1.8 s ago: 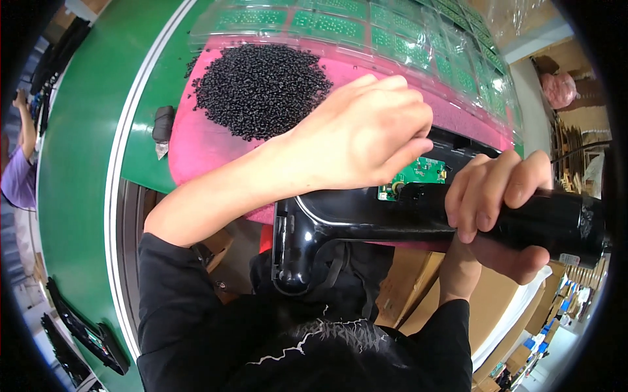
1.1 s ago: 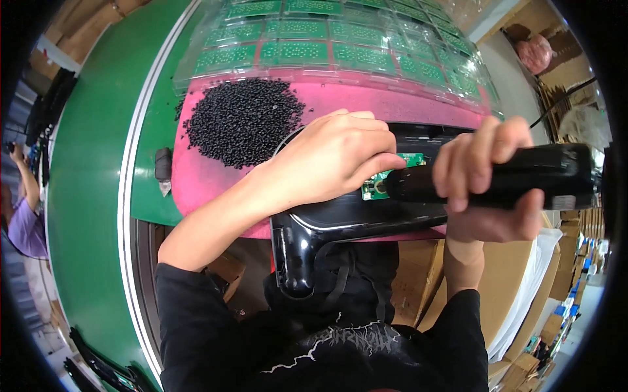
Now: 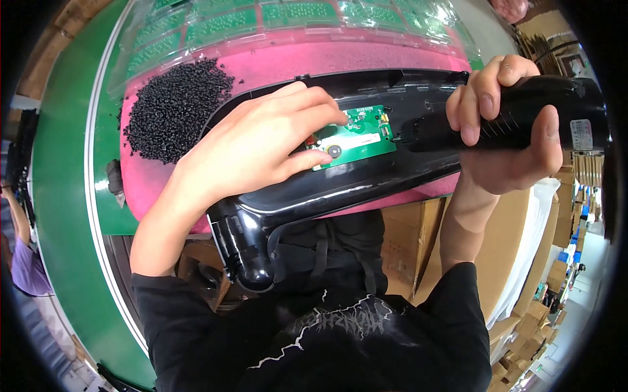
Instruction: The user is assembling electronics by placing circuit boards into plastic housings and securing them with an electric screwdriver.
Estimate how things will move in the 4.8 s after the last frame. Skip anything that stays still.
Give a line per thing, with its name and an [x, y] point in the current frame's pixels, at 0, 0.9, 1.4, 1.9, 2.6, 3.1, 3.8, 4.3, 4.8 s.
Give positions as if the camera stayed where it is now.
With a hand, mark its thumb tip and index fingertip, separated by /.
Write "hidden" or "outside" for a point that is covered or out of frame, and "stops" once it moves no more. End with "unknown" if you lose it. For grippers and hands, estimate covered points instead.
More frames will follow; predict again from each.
black electric screwdriver: [500, 120] [477, 99] [495, 94] [453, 36] [466, 56] stops
black plastic housing with circuit board: [348, 152] [348, 152] [348, 152] [348, 152] [410, 152] hidden hidden hidden [73, 316]
black plastic housing: hidden hidden hidden hidden hidden hidden [521, 247] [545, 273] [555, 235]
left hand: [320, 160]/[337, 118] [330, 138]/[340, 116] [371, 276]/[399, 240] [212, 370]/[189, 362] [222, 294]/[279, 271] [62, 322]/[61, 287] [60, 224]/[61, 212] [91, 169]/[91, 142] [420, 294]/[449, 279]
right hand: [559, 118]/[495, 62] [543, 121]/[469, 62] [535, 98]/[467, 47] [485, 8]/[468, 14] [557, 137]/[573, 131] [521, 224]/[525, 234] [527, 238]/[525, 242] [563, 276]/[557, 281] unknown

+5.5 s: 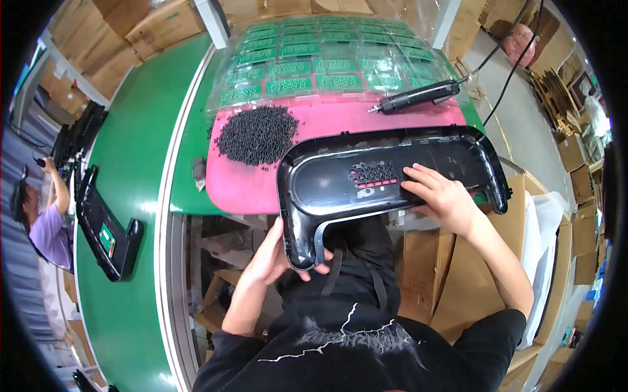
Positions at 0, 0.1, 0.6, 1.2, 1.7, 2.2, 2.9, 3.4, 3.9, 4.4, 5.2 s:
black electric screwdriver: [420, 97] [420, 97] [420, 97] [420, 97] [420, 97] [420, 97] [420, 97] [420, 97] [420, 97] [402, 89] [368, 85]
black plastic housing: [383, 176] [382, 170] [379, 163] [365, 170] stops
green circuit board: hidden hidden hidden [328, 66] [372, 111] [362, 131] [357, 143] [352, 142] [348, 143] [334, 139] [334, 139]
left hand: [278, 218]/[316, 232] [268, 216]/[288, 233] [337, 128]/[333, 111] [305, 97]/[300, 52] [331, 129]/[344, 88] [329, 157]/[341, 121] [321, 169]/[331, 137] [322, 167]/[329, 136] [329, 166]/[330, 134] [272, 124]/[276, 112] [320, 129]/[317, 120]
right hand: [416, 213]/[406, 186] [412, 207]/[406, 180] [317, 73]/[316, 55] [349, 67]/[339, 54] [412, 106]/[408, 93] [399, 160]/[401, 122] [390, 172]/[389, 138] [390, 170]/[387, 137] [396, 172]/[391, 134] [438, 56]/[439, 59] [419, 50]/[398, 46]

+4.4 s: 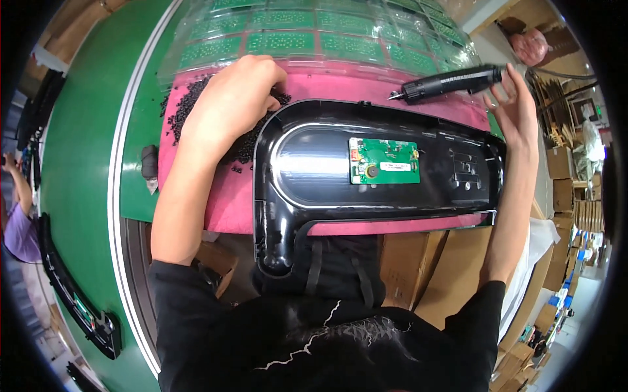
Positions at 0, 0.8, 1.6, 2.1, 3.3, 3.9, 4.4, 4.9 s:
black electric screwdriver: [451, 84] [481, 128] [470, 141] [469, 120] [469, 111] [468, 112] [476, 130] [461, 133]
left hand: [270, 101]/[278, 83] [357, 133]/[355, 120] [351, 144]/[355, 130] [343, 175]/[347, 162] [343, 176]/[347, 163] [345, 174]/[349, 161] [354, 172]/[354, 154] [366, 171]/[361, 139]
right hand: [508, 68]/[503, 68] [558, 119]/[533, 87] [544, 134]/[511, 83] [498, 94]/[466, 71] [475, 95]/[441, 73] [477, 95]/[441, 72] [499, 131]/[467, 85] [524, 110]/[497, 89]

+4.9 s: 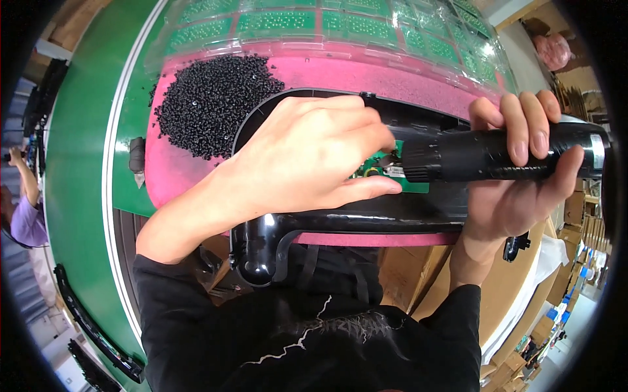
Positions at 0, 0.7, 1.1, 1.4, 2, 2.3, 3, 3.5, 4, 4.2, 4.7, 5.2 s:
black electric screwdriver: [500, 155] [513, 174] [506, 187] [497, 170] [479, 140] [477, 111] [509, 155] [495, 177] [481, 172] [484, 191] [484, 189] [510, 183]
left hand: [379, 183]/[376, 144] [374, 143]/[374, 135] [384, 177]/[387, 164] [368, 126]/[359, 117] [366, 104]/[359, 102] [361, 107]/[356, 104] [376, 151]/[376, 137] [382, 163]/[383, 153] [380, 102]/[367, 96] [383, 117]/[382, 104] [380, 123]/[379, 109] [382, 173]/[377, 152]
right hand: [584, 160]/[556, 117] [594, 218]/[584, 172] [586, 265]/[582, 186] [571, 258]/[557, 145] [534, 250]/[509, 66] [464, 179]/[414, 25] [592, 236]/[574, 98] [580, 259]/[571, 105] [542, 280]/[511, 88] [505, 316]/[494, 125] [491, 314]/[455, 112] [578, 270]/[581, 124]

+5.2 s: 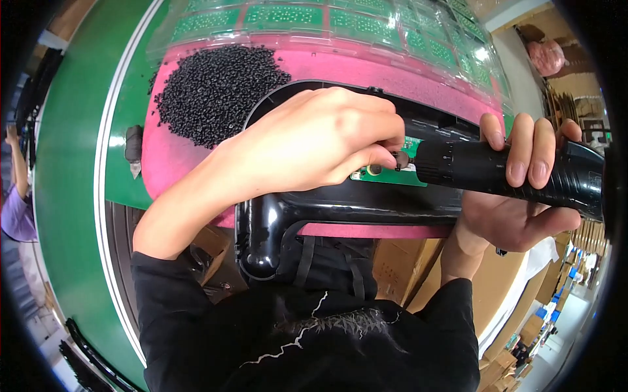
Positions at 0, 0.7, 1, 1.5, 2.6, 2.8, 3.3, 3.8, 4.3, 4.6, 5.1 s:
black electric screwdriver: [505, 171] [504, 173] [523, 187] [520, 178] [517, 194] [521, 182] [499, 99] [510, 123] stops
black plastic housing: [388, 169] [388, 169] [388, 169] [388, 169] [388, 169] [388, 169] [389, 164] [427, 181] hidden [70, 86] [52, 160]
green circuit board: [392, 165] [392, 165] [392, 165] [392, 165] [392, 165] [392, 165] [392, 165] [404, 183] [127, 168] [80, 230] [65, 258]
left hand: [384, 164]/[380, 143] [382, 168]/[389, 144] [367, 156]/[383, 133] [360, 148]/[379, 140] [356, 149]/[374, 143] [359, 149]/[372, 143] [335, 94]/[343, 75] [350, 121]/[339, 107] [58, 225]/[31, 216] [32, 203]/[29, 189] [57, 165]/[46, 159]
right hand: [573, 247]/[569, 118] [568, 264]/[580, 141] [580, 245]/[578, 151] [577, 241]/[551, 151] [552, 272]/[524, 189] [565, 258]/[527, 177] [540, 81]/[524, 73] [563, 208]/[572, 196] [509, 264]/[511, 272] [511, 264]/[511, 271] [516, 275]/[528, 268]

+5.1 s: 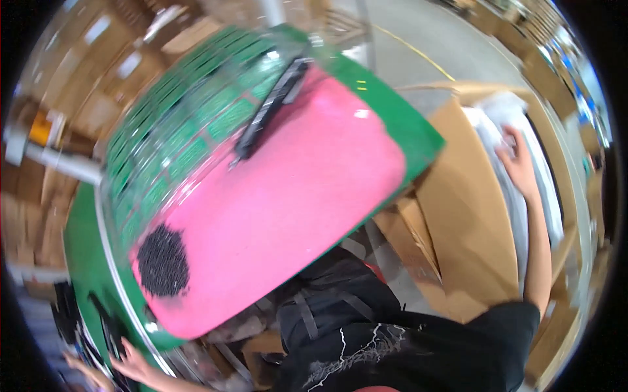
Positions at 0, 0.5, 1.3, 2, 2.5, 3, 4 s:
black plastic housing: [113, 343] [140, 388] stops
black plastic housing: hidden hidden [547, 192] hidden [330, 228] [262, 236] [267, 226]
green circuit board: [131, 369] [141, 391] stops
left hand: [117, 344]/[108, 345] [225, 311]/[216, 301] [290, 285]/[285, 275] [362, 301]/[357, 278] [266, 296]/[251, 244] [200, 247]/[176, 229] [207, 228]/[199, 220]
right hand: [498, 149]/[503, 128] [507, 213]/[511, 215] [561, 158]/[558, 171] unknown

